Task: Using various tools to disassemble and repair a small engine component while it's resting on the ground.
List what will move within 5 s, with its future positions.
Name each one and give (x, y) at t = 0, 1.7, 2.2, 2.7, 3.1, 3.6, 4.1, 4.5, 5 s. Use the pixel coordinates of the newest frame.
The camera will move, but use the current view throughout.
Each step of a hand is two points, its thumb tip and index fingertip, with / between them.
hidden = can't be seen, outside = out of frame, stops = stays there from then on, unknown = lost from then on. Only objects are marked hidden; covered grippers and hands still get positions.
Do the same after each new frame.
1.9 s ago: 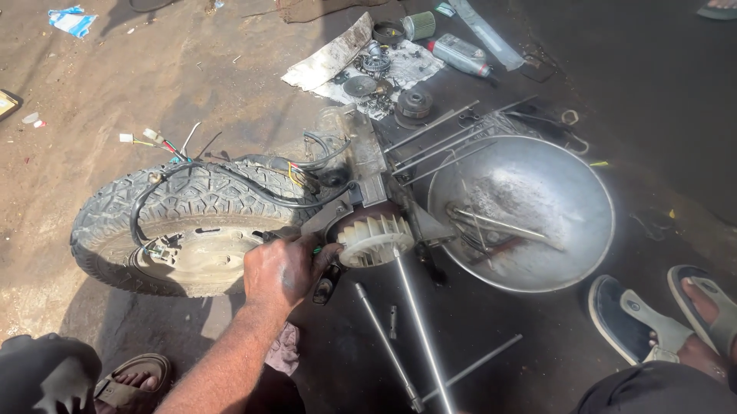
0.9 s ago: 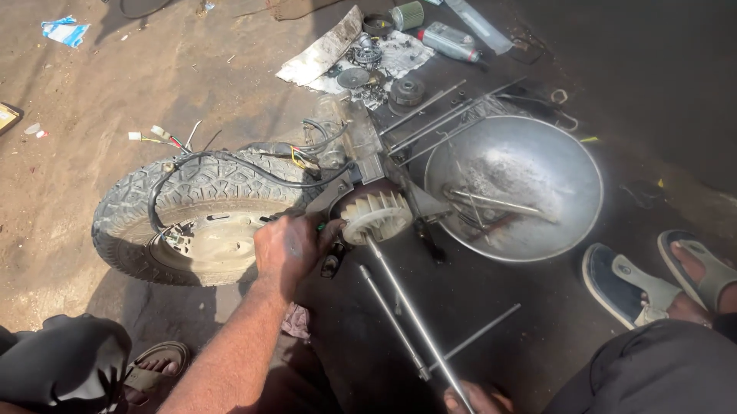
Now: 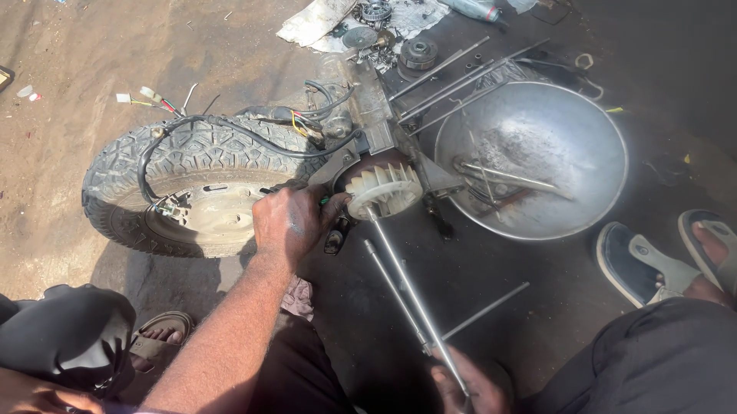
long T-handle socket wrench: (417, 301) hidden hidden (400, 309) (414, 310) (416, 304) (410, 295) (399, 294) (424, 297)

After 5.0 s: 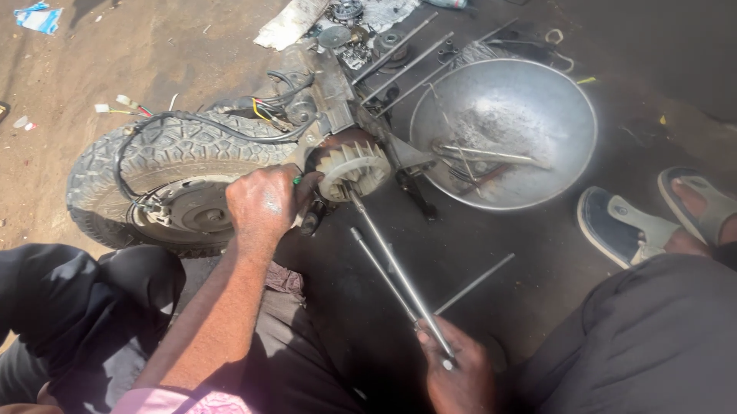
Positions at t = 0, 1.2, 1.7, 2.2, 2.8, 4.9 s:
long T-handle socket wrench: (400, 276) (392, 268) (383, 256) (373, 254) (379, 260) hidden
green-handled screwdriver: (298, 179) (279, 178) (267, 173) (270, 173) hidden (290, 181)
left hand: (322, 180)/(290, 187) (306, 179)/(273, 170) (286, 180)/(245, 180) (296, 175)/(261, 174) (304, 167)/(285, 170) (308, 178)/(286, 181)
right hand: (421, 335)/(420, 323) (411, 325)/(409, 313) (401, 312)/(399, 298) (379, 308)/(376, 311) (368, 315)/(356, 300) unknown

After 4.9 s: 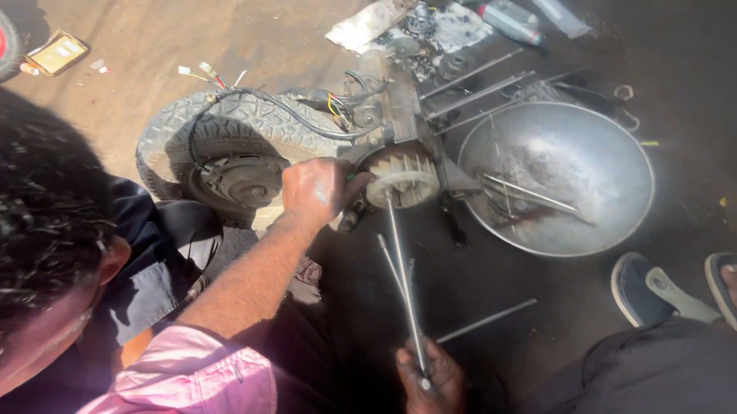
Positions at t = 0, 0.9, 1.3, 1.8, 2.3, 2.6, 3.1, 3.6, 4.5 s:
long T-handle socket wrench: hidden (432, 287) (444, 276) (442, 279) (442, 280) (445, 287) (428, 285) (424, 290) (478, 338)
scooter engine with rear wheel: (402, 130) (380, 129) (388, 130) (392, 131) (396, 131) (400, 132) (392, 130) (394, 133) (415, 144)
left hand: (369, 180)/(346, 178) (365, 178)/(340, 178) (367, 180)/(342, 182) (368, 182)/(339, 185) (364, 182)/(334, 184) (366, 183)/(337, 182) (363, 181)/(333, 183) (366, 181)/(340, 180) (346, 232)/(315, 231)

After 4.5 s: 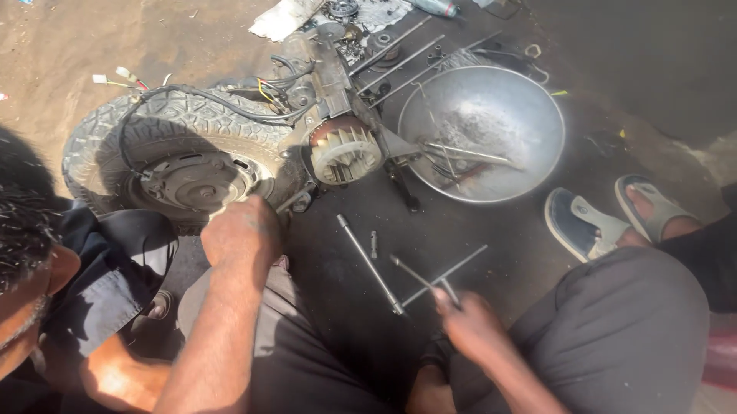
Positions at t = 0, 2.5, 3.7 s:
pink cloth rag: (281, 263) (492, 253) (510, 221)
left hand: (287, 214)/(256, 219) (326, 179)/(363, 189) (428, 303)/(434, 267)
right hand: (438, 292)/(444, 320) (535, 201)/(521, 202) (538, 189)/(523, 178)

